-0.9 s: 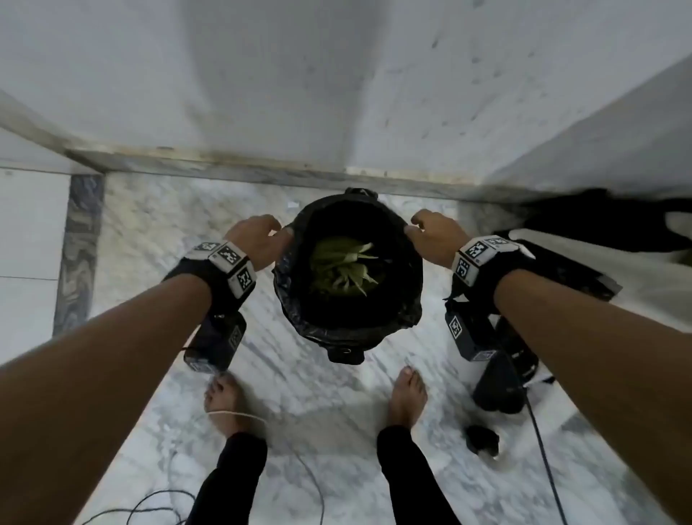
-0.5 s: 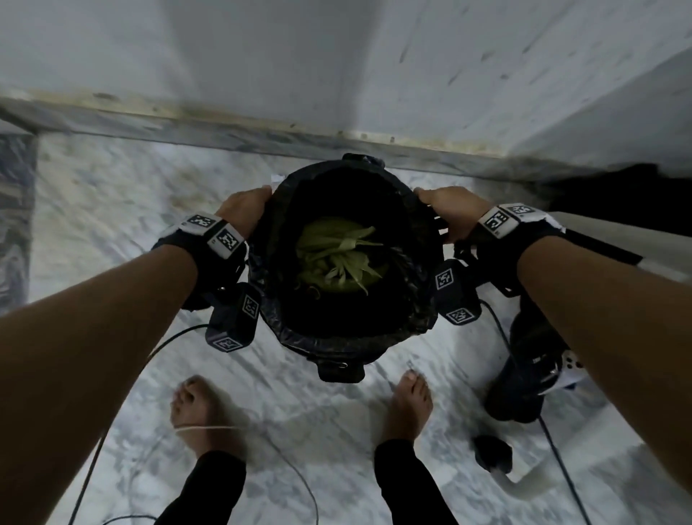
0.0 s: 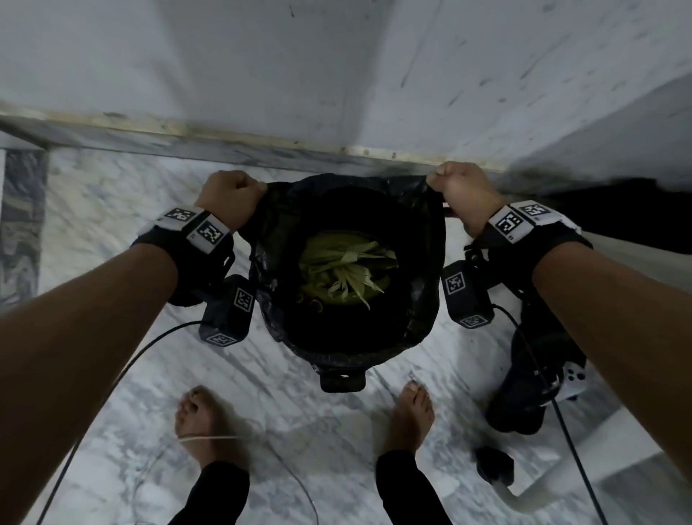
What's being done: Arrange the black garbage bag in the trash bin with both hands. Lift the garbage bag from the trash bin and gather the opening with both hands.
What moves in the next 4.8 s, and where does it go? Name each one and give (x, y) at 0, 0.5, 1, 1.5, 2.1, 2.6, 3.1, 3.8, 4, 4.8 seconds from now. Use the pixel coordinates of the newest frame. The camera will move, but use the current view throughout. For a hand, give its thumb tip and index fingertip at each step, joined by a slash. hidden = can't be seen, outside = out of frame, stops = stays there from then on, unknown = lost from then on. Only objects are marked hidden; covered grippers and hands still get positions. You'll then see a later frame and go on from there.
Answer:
black garbage bag: (346, 271) (343, 271) (344, 271) (348, 285) (347, 286) (346, 289) (347, 279) (354, 287) (354, 298) (355, 326)
left hand: (263, 182)/(263, 197) (288, 190)/(283, 187) (291, 201)/(287, 195) (240, 208)/(226, 190) (280, 341)/(277, 336) (309, 367)/(300, 351) (256, 323)/(250, 330) (196, 221)/(198, 239) (210, 250)/(234, 251) (336, 307)/(332, 294)
right hand: (425, 179)/(434, 185) (387, 184)/(393, 189) (378, 193)/(391, 183) (456, 223)/(475, 203) (417, 353)/(418, 350) (384, 366)/(385, 362) (433, 325)/(431, 333) (538, 220)/(555, 230) (506, 248)/(508, 254) (374, 299)/(373, 262)

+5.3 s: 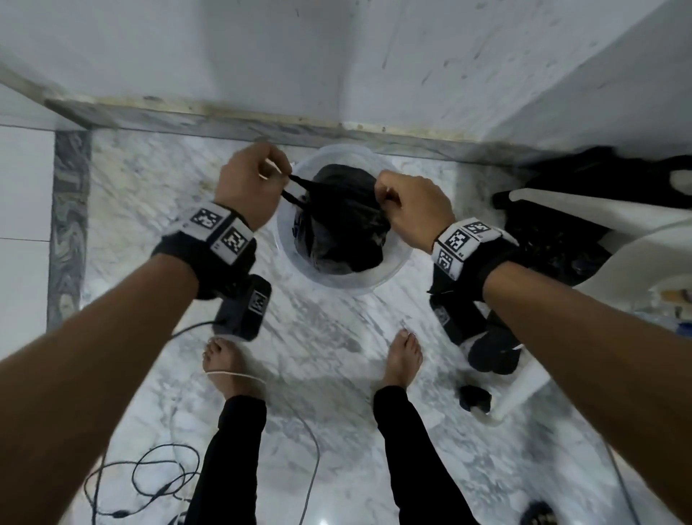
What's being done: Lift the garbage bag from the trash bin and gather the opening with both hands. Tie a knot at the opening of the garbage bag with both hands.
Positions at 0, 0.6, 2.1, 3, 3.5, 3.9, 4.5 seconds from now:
left hand: (285, 175)/(293, 175) (270, 204)/(271, 204) (300, 195)/(313, 172) (338, 184)/(340, 174) (288, 202)/(286, 202) (283, 229)/(281, 221) (280, 238)/(279, 230)
right hand: (389, 203)/(378, 202) (436, 209)/(417, 195) (385, 196)/(386, 182) (343, 198)/(343, 191) (411, 207)/(409, 206) (412, 217)/(416, 218) (409, 226)/(414, 223)

